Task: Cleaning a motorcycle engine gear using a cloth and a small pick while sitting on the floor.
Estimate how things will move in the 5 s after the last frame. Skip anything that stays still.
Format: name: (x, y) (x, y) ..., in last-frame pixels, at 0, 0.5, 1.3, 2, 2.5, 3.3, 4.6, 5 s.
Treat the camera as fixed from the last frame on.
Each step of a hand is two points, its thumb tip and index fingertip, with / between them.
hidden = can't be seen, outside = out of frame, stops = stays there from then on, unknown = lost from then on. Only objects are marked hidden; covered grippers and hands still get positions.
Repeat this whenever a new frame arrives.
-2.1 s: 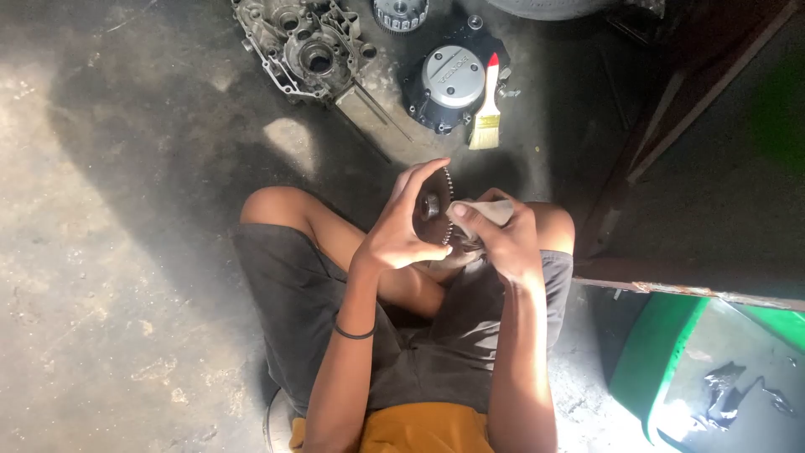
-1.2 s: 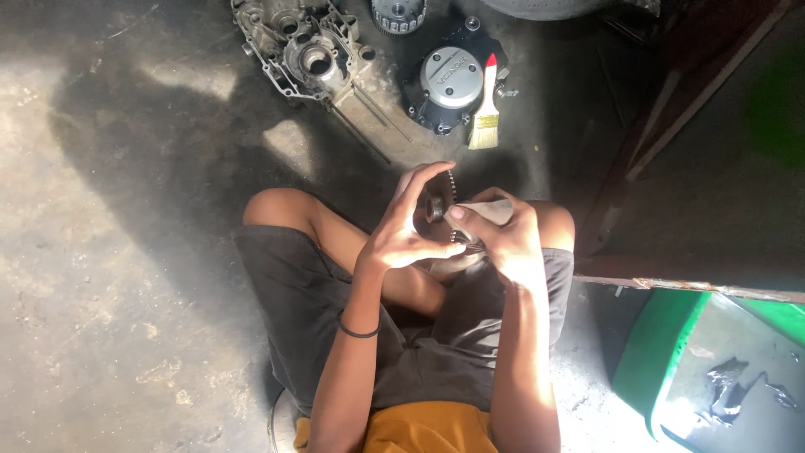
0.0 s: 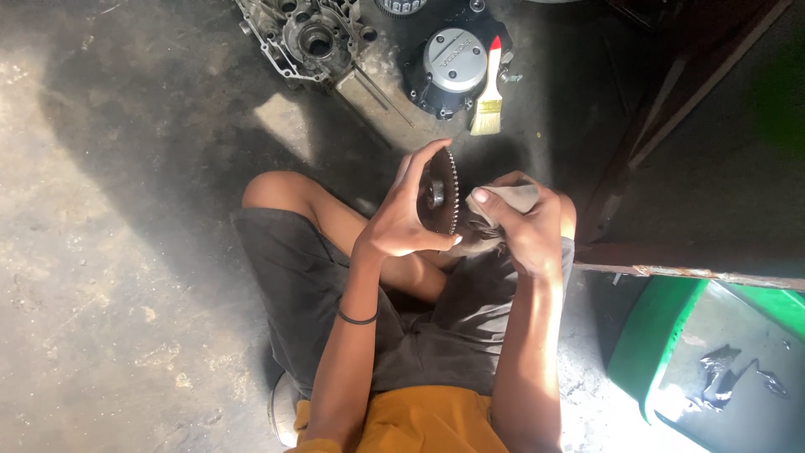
beige cleaning cloth: (497, 208) (496, 209) (478, 211) (492, 215) (500, 212) (489, 209) (508, 209) (489, 212)
left hand: (457, 240)/(450, 135) (456, 242)/(453, 138) (460, 251)/(465, 152) (469, 242)/(463, 145) (468, 247)/(460, 142) (467, 249)/(465, 149) stops
right hand: (471, 197)/(484, 197) (475, 197)/(489, 202) (445, 199)/(459, 203) (470, 205)/(482, 201) (478, 196)/(489, 195) (464, 201)/(480, 199) (484, 192)/(495, 190) (469, 193)/(472, 186)

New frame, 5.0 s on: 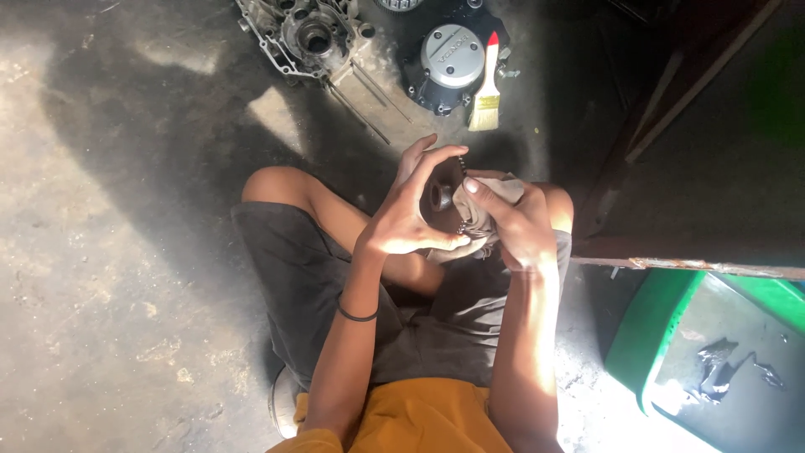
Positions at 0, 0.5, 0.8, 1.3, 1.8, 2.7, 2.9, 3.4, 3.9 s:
dark metal toothed gear: (444, 195) (453, 190) (447, 174) (439, 175) stops
left hand: (467, 247)/(463, 145) (468, 247)/(469, 136) (466, 235)/(447, 127) (461, 234)/(447, 122) (460, 235)/(443, 131) (457, 225)/(435, 125) (456, 224)/(436, 124) (464, 231)/(444, 125) (463, 234)/(443, 127)
right hand: (465, 185)/(467, 180) (473, 187)/(471, 209) (465, 179)/(467, 206) (437, 198)/(445, 184) (459, 194)/(469, 193) (455, 224)/(461, 213) (460, 212)/(467, 205) (456, 202)/(471, 192) (462, 194)/(480, 187)

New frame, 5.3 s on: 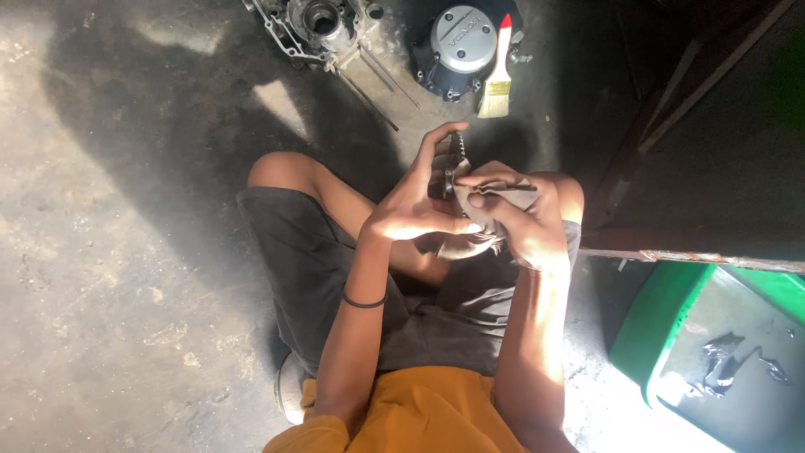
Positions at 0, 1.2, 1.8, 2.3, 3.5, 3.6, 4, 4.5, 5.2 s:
dark metal toothed gear: (453, 174) (449, 172) (448, 169) (451, 172) (447, 177) (448, 177) (450, 178) (450, 182) (461, 189)
beige cleaning cloth: (491, 209) (492, 200) (502, 196) (503, 198) (497, 202) (488, 201) (504, 203) (514, 205) (500, 197)
left hand: (474, 228)/(464, 120) (477, 223)/(462, 116) (475, 229)/(460, 114) (473, 226)/(463, 117) (463, 224)/(462, 119) (465, 226)/(467, 120) (464, 226)/(467, 121) (462, 232)/(473, 128) (479, 246)/(487, 126)
right hand: (466, 199)/(465, 181) (452, 185)/(470, 184) (473, 180)/(489, 173) (467, 184)/(485, 178) (472, 193)/(490, 179) (453, 193)/(468, 184) (468, 193)/(486, 181) (487, 193)/(498, 189) (482, 190)/(487, 191)

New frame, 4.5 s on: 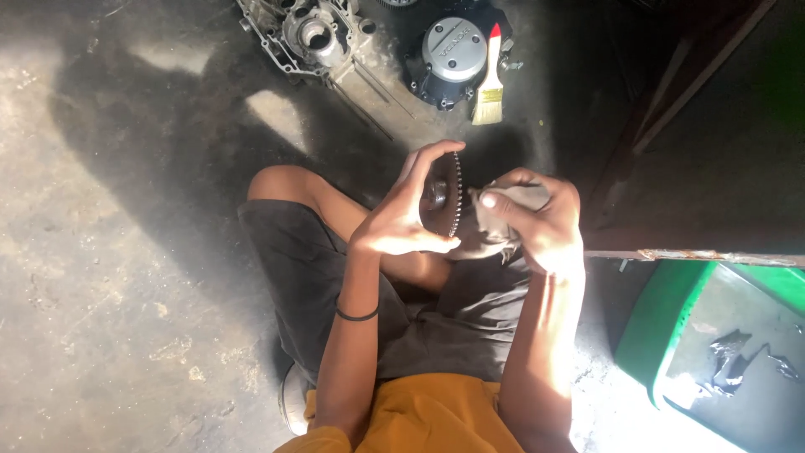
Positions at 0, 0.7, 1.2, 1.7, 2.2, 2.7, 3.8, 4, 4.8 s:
beige cleaning cloth: (504, 215) (491, 207) (480, 204) (502, 213) stops
left hand: (455, 242)/(462, 141) (472, 255)/(476, 138) (482, 230)/(465, 151) (468, 236)/(451, 136) (461, 234)/(446, 140) (461, 231)/(445, 132) (464, 239)/(454, 134) (472, 245)/(460, 141) (460, 240)/(452, 135)
right hand: (477, 204)/(488, 200) (472, 200)/(477, 202) (469, 202)/(474, 200) (471, 202)/(485, 198) (468, 197)/(481, 197) (464, 202)/(476, 200) (469, 200)/(485, 198) (459, 206)/(478, 200) (466, 202)/(484, 197)

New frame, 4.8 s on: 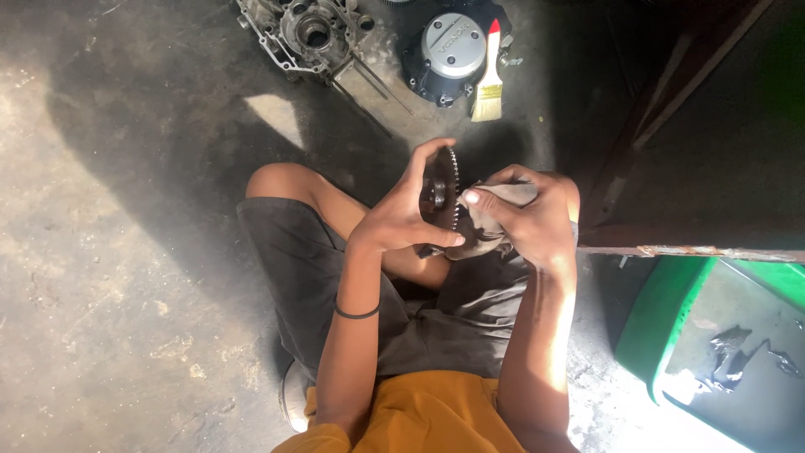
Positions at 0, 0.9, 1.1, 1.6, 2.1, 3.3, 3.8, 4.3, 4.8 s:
dark metal toothed gear: (440, 191) (443, 196) (442, 195) (438, 193) (435, 194) (439, 199) (443, 201) (438, 205) (440, 208)
left hand: (460, 239)/(451, 133) (466, 242)/(457, 138) (460, 242)/(456, 136) (456, 243)/(446, 134) (455, 245)/(445, 135) (460, 249)/(455, 143) (454, 253)/(464, 146) (445, 256)/(461, 146) (446, 260)/(459, 152)
right hand: (465, 200)/(483, 195) (456, 206)/(474, 199) (466, 197)/(485, 195) (481, 194)/(492, 195) (469, 197)/(481, 196) (457, 206)/(474, 198) (475, 191)/(491, 192) (473, 201)/(491, 197) (463, 195)/(478, 190)

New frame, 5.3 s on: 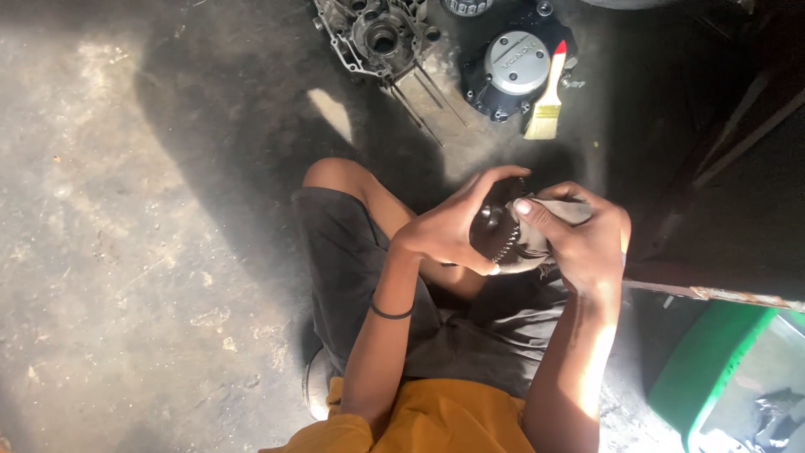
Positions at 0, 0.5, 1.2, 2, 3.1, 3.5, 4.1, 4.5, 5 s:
dark metal toothed gear: (497, 220) (496, 215) (496, 209) (494, 210) (487, 207) (485, 208) (484, 208) (493, 210) (474, 205)
beige cleaning cloth: (542, 229) (546, 226) (548, 223) (562, 229) (548, 231) (542, 231) (542, 233) (539, 235) (515, 226)
left hand: (495, 269)/(527, 167) (495, 266)/(522, 162) (501, 264)/(525, 155) (499, 265)/(519, 158) (492, 258)/(511, 152) (490, 259)/(512, 153) (495, 260)/(513, 151) (499, 265)/(523, 156) (481, 268)/(489, 146)
right hand: (514, 207)/(535, 205) (515, 206)/(537, 203) (518, 201)/(538, 204) (532, 205)/(550, 213) (514, 215)/(532, 214) (506, 214)/(525, 214) (508, 220)/(529, 216) (500, 227)/(521, 220) (473, 221)/(497, 211)

